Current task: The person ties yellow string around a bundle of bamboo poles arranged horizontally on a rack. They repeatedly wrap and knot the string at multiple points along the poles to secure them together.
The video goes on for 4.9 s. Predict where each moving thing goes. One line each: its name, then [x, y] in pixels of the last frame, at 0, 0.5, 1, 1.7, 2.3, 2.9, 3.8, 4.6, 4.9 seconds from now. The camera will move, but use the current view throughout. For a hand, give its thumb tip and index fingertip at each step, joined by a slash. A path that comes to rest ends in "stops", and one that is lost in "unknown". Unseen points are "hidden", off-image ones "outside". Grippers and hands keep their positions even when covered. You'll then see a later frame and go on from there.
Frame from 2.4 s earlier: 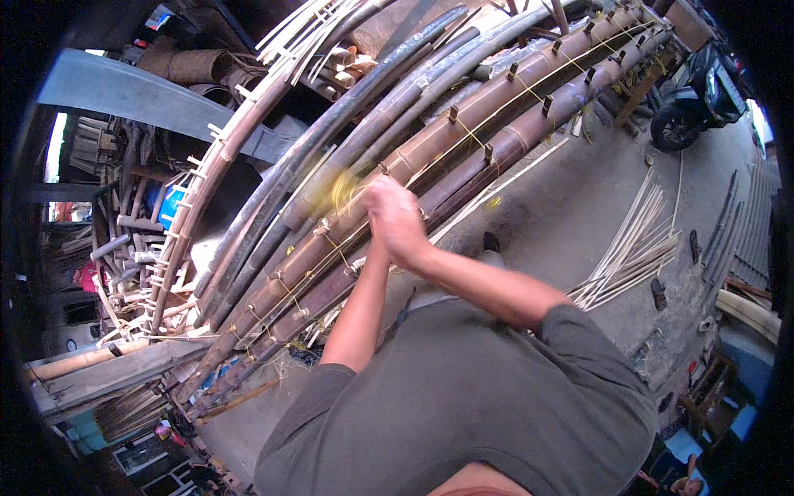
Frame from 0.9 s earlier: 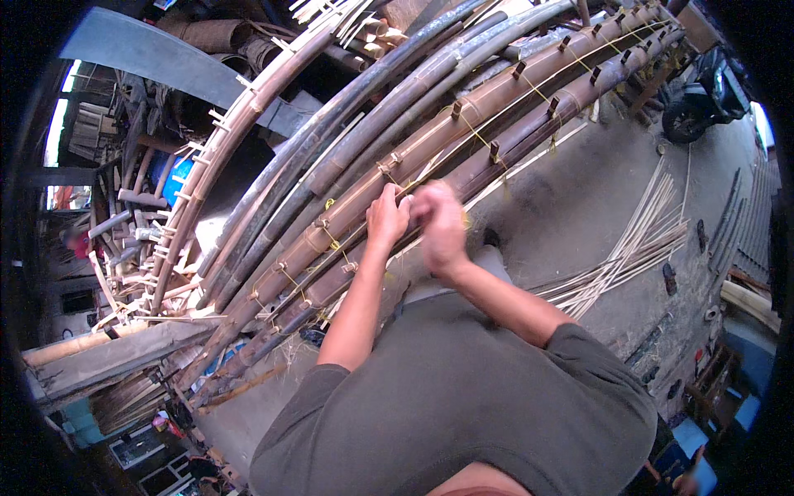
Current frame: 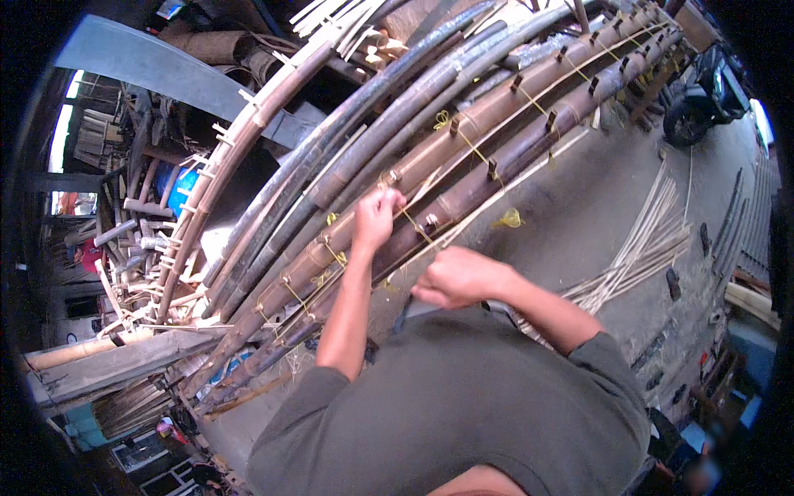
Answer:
yellow string: [413, 221] [399, 209] stops
yellow string: [335, 254] [335, 254] [287, 275] [343, 264] stops
yellow string: [295, 295] [295, 295] [295, 295] [295, 295] [302, 294] [259, 288] [303, 294] stops
yellow string: [267, 322] [267, 322] [267, 322] [267, 322] [267, 322] [267, 322] [267, 322] [261, 349] [273, 323]
left hand: [392, 186]/[400, 189] [350, 161]/[351, 160] [340, 268]/[342, 254] [314, 218]/[327, 220] [305, 294]/[305, 287] [307, 296]/[313, 292] [268, 308]/[270, 307] [284, 319]/[290, 315] [239, 273]/[250, 273]
right hand: [424, 292]/[438, 291] [414, 296]/[405, 278] [284, 278]/[290, 286] [355, 325]/[368, 322] [338, 309]/[327, 318] [260, 309]/[282, 317] [297, 370]/[299, 364] [273, 379]/[288, 376] [295, 368]/[310, 367]

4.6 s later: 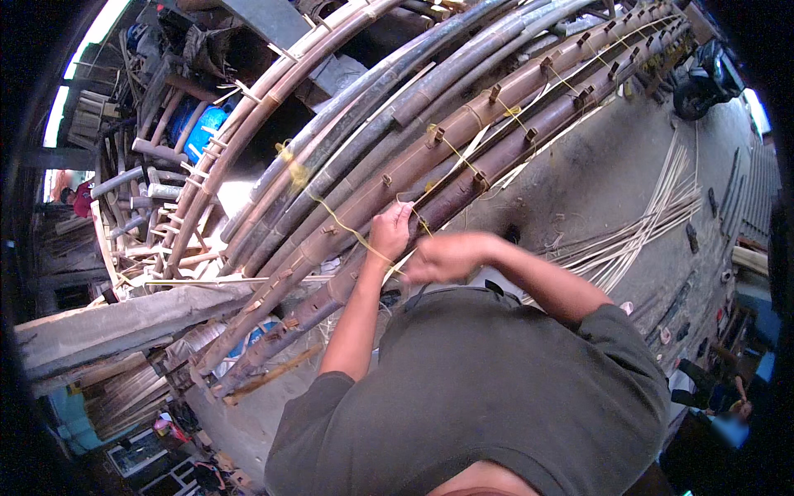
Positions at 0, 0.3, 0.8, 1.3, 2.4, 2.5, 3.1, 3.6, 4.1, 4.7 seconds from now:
long thin bamboo strip: hidden hidden hidden hidden [687, 217] [694, 213] [700, 62] [590, 45] [643, 26] [661, 22]
yellow string: [378, 246] [406, 201] hidden hidden hidden hidden hidden hidden hidden hidden
left hand: [407, 206]/[410, 206] [362, 132]/[376, 135] [459, 98]/[450, 93] [613, 245]/[612, 240] [609, 229]/[598, 230] [611, 224]/[600, 224] [659, 96]/[654, 99] [544, 84]/[532, 97] [645, 17]/[633, 9] [660, 11]/[656, 10]
right hand: [411, 281]/[429, 276] [421, 276]/[436, 276] [541, 237]/[542, 240] [605, 232]/[600, 236] [674, 246]/[672, 249] [679, 242]/[677, 245] [692, 64]/[686, 62] [628, 66]/[621, 71] [692, 90]/[688, 90] [700, 77]/[697, 77]

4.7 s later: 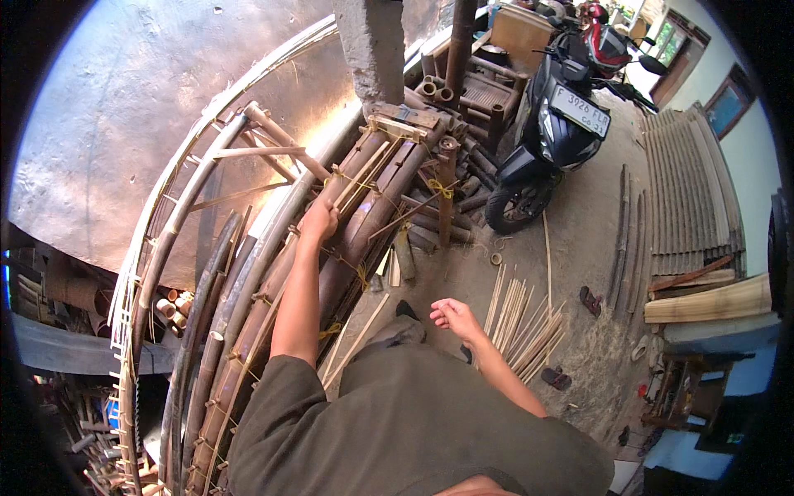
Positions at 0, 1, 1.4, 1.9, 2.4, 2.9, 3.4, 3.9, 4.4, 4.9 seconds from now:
long thin bamboo strip: [273, 332] [287, 286] [294, 279] [272, 390] stops
yellow string: [347, 263] [289, 227] [378, 205] [364, 195] [361, 188] [357, 181] stops
yellow string: hidden hidden hidden hidden [393, 180] [347, 168] [401, 162] [389, 143] hidden hidden
yellow string: hidden [317, 244] [317, 244] [317, 244] [317, 244] [317, 244] [317, 244] [289, 265] [262, 287] [328, 253]
left hand: [335, 210]/[334, 207] [361, 202]/[357, 201] [359, 201]/[359, 201] [308, 156]/[311, 159] [377, 156]/[371, 162] [396, 155]/[393, 158] [376, 125]/[380, 129] [313, 164]/[301, 165] [320, 259]/[314, 256] [309, 243]/[316, 245]
right hand: [442, 304]/[434, 308] [303, 187]/[310, 191] [376, 212]/[391, 218] [448, 183]/[451, 197] [432, 188]/[425, 191] [352, 138]/[354, 141] [423, 174]/[434, 182] [393, 233]/[390, 231] [274, 261]/[286, 259] [346, 304]/[361, 303]

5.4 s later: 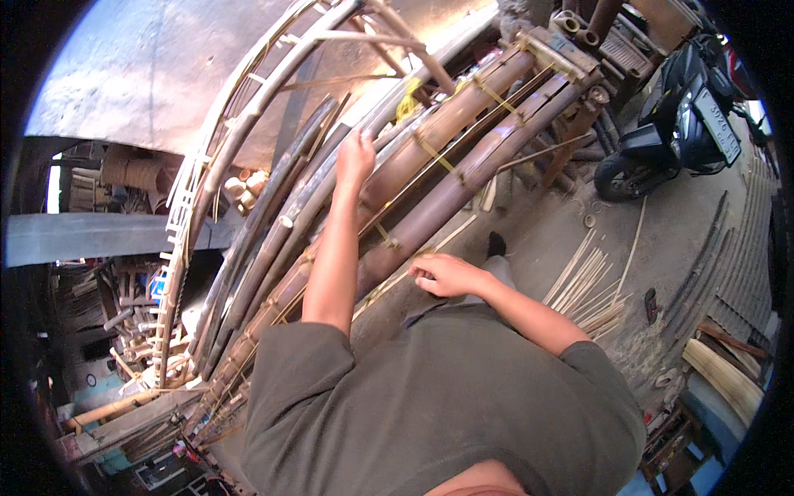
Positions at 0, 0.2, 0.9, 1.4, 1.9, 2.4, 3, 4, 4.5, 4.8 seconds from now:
yellow string: [319, 281] [319, 281] [319, 281] [319, 281] [272, 296] [325, 291] [324, 277] stops
yellow string: [280, 319] [280, 319] [280, 319] [280, 319] [280, 319] [280, 319] [282, 322] [277, 329] [302, 293] [302, 293]
yellow string: hidden [255, 351] [255, 351] [255, 351] [255, 351] [255, 351] [255, 351] [255, 351] [255, 351] [239, 352]
left hand: [364, 136]/[360, 132] [368, 218]/[365, 213] [366, 215]/[370, 215] [322, 193]/[319, 189] [323, 270]/[324, 262] [301, 254]/[312, 254] [278, 294]/[278, 288] [257, 291]/[267, 291] [247, 299]/[249, 292] [270, 344]/[265, 337]
right hand: [421, 281]/[415, 272] [418, 235]/[408, 241] [386, 288]/[406, 289] [363, 329]/[364, 324] [279, 259]/[295, 248] [333, 334]/[350, 334] [318, 337]/[313, 338] [304, 361]/[319, 360] [288, 389]/[285, 381] [239, 363]/[241, 364]

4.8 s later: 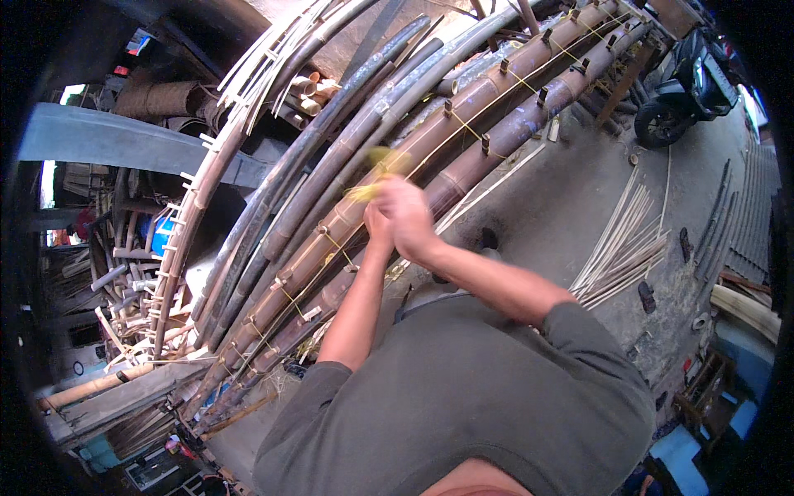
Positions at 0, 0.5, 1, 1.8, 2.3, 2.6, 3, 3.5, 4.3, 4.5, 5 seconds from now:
yellow string: [339, 248] [339, 248] [317, 244] [294, 241] [332, 251] stops
yellow string: [290, 301] [290, 301] [290, 301] [290, 301] [290, 301] [290, 301] [285, 303] [278, 290] [295, 304] stops
yellow string: [376, 180] [409, 202] [400, 193] [399, 186] [399, 186] [399, 186] [399, 186] [399, 186] [399, 186] [399, 186] hidden
left hand: [402, 196]/[391, 190] [397, 187]/[395, 187] [367, 139]/[366, 139] [343, 238]/[346, 234] [307, 188]/[313, 186] [306, 205]/[304, 200] [307, 290]/[303, 280] [297, 287]/[302, 282] [271, 236]/[276, 233] [250, 276]/[252, 268] [272, 321]/[275, 312]
right hand: [383, 189]/[377, 199] [411, 243]/[424, 243] [410, 272]/[406, 263] [293, 211]/[313, 222] [358, 308]/[376, 305] [342, 333]/[339, 323] [249, 321]/[250, 323] [255, 276]/[281, 255] [334, 341]/[339, 333] [303, 367]/[300, 356] [238, 316]/[254, 304]

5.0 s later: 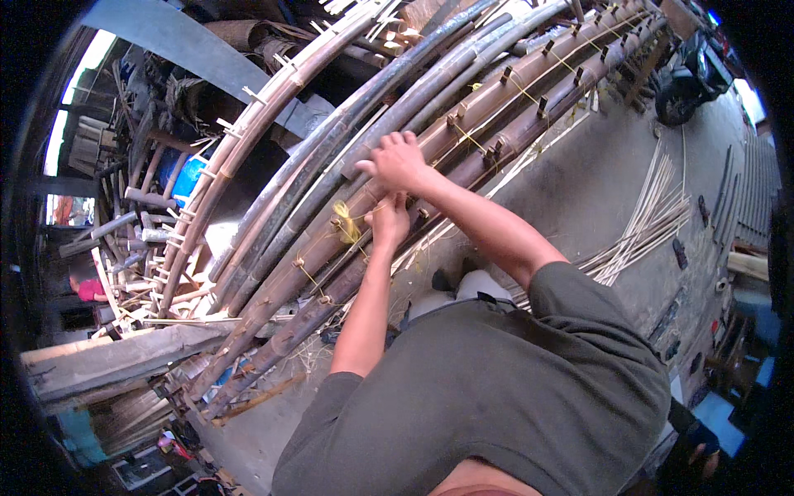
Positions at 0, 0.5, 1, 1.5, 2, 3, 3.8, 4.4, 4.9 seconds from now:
yellow string: [366, 208] [403, 205] [396, 197] stops
yellow string: [345, 244] [345, 244] [345, 244] [330, 203] [345, 240] [353, 252] [345, 246] stops
yellow string: [313, 280] [313, 280] [313, 280] [313, 280] [313, 280] [313, 280] [302, 287] [259, 270] [269, 283]
left hand: [399, 195]/[396, 191] [371, 165]/[381, 170] [336, 185]/[332, 181] [353, 246]/[355, 247] [355, 247]/[359, 245] [252, 182]/[258, 178] [329, 288]/[328, 282] [318, 288]/[323, 284] [317, 289]/[324, 285]
right hand: [356, 181]/[375, 174] [409, 264]/[422, 261] [403, 266]/[394, 279] [258, 246]/[262, 244] [301, 223]/[324, 214] [476, 245]/[463, 244] [329, 282]/[321, 285] [196, 270]/[205, 272] [264, 271]/[279, 277]

